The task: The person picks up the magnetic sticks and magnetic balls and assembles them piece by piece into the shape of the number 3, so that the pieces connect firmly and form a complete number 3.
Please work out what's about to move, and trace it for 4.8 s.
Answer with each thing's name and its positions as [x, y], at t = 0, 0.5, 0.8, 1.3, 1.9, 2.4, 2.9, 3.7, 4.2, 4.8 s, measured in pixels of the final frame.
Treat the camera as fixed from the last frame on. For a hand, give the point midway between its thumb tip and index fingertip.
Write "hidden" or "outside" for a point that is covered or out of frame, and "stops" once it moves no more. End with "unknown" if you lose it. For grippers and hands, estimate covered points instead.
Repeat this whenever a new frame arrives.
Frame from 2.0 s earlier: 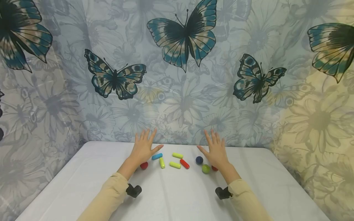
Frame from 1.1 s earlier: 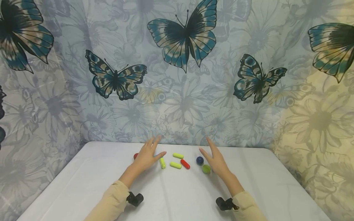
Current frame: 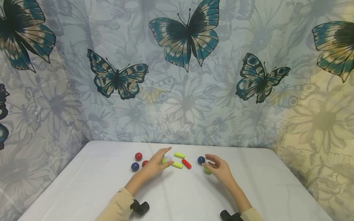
lime-yellow magnetic stick: [177, 165] [177, 165] [177, 165] [177, 165] [177, 166] [177, 166] [177, 166] [178, 171] [180, 175] [181, 176]
left hand: [177, 155] [179, 160] [179, 161] [181, 163] [180, 165] [180, 166] [179, 166] [180, 172] [182, 176] [183, 177]
right hand: [209, 160] [210, 164] [210, 166] stops

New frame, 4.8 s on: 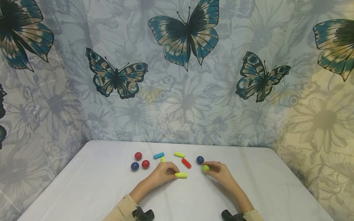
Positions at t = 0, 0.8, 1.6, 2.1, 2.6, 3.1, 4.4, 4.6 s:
green magnetic ball: [206, 169] [203, 169] [198, 172] [195, 173] [193, 174] stops
left hand: [183, 177] [183, 177] [183, 177] [183, 177] [183, 177] [183, 176] [181, 172] [179, 167]
right hand: [209, 168] [206, 169] [201, 171] [198, 173] [196, 174] stops

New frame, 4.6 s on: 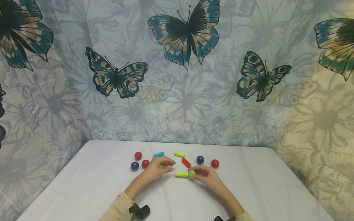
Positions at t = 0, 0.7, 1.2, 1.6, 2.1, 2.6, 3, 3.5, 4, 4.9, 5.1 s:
red magnetic ball: [138, 156] [138, 156] [138, 156] [138, 156] [138, 155] [138, 154] [142, 152] [151, 153] [159, 160] [168, 171] [169, 172]
left hand: [179, 167] [160, 154] [149, 150] [144, 152] [142, 154] [143, 153] [146, 151] [157, 153] [165, 160] [174, 172] [175, 173]

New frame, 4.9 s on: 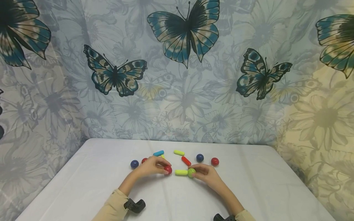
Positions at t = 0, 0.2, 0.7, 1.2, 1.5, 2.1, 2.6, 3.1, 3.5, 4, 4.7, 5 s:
left hand: [174, 170] [175, 171] [176, 172] [177, 172] [179, 171] [184, 171] stops
right hand: [195, 172] [195, 172] [195, 172] [195, 172] [195, 172] [195, 172] [195, 172] [197, 167] [198, 161] [194, 159] [190, 158] [190, 159]

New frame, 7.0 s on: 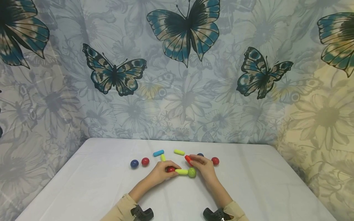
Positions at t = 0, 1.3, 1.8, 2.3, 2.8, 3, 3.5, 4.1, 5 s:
right hand: [195, 159] [195, 159] [196, 159] [195, 161] [199, 159] [199, 159] [197, 160] [197, 160] [202, 155]

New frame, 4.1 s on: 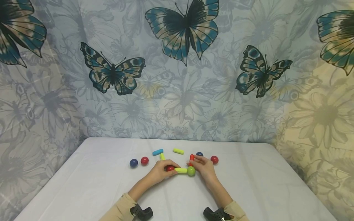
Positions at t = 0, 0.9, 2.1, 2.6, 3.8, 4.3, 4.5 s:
left hand: [184, 171] [184, 171] [187, 169] [193, 168] [193, 171] stops
right hand: [197, 159] [202, 154] [202, 156] [202, 157] [203, 156] stops

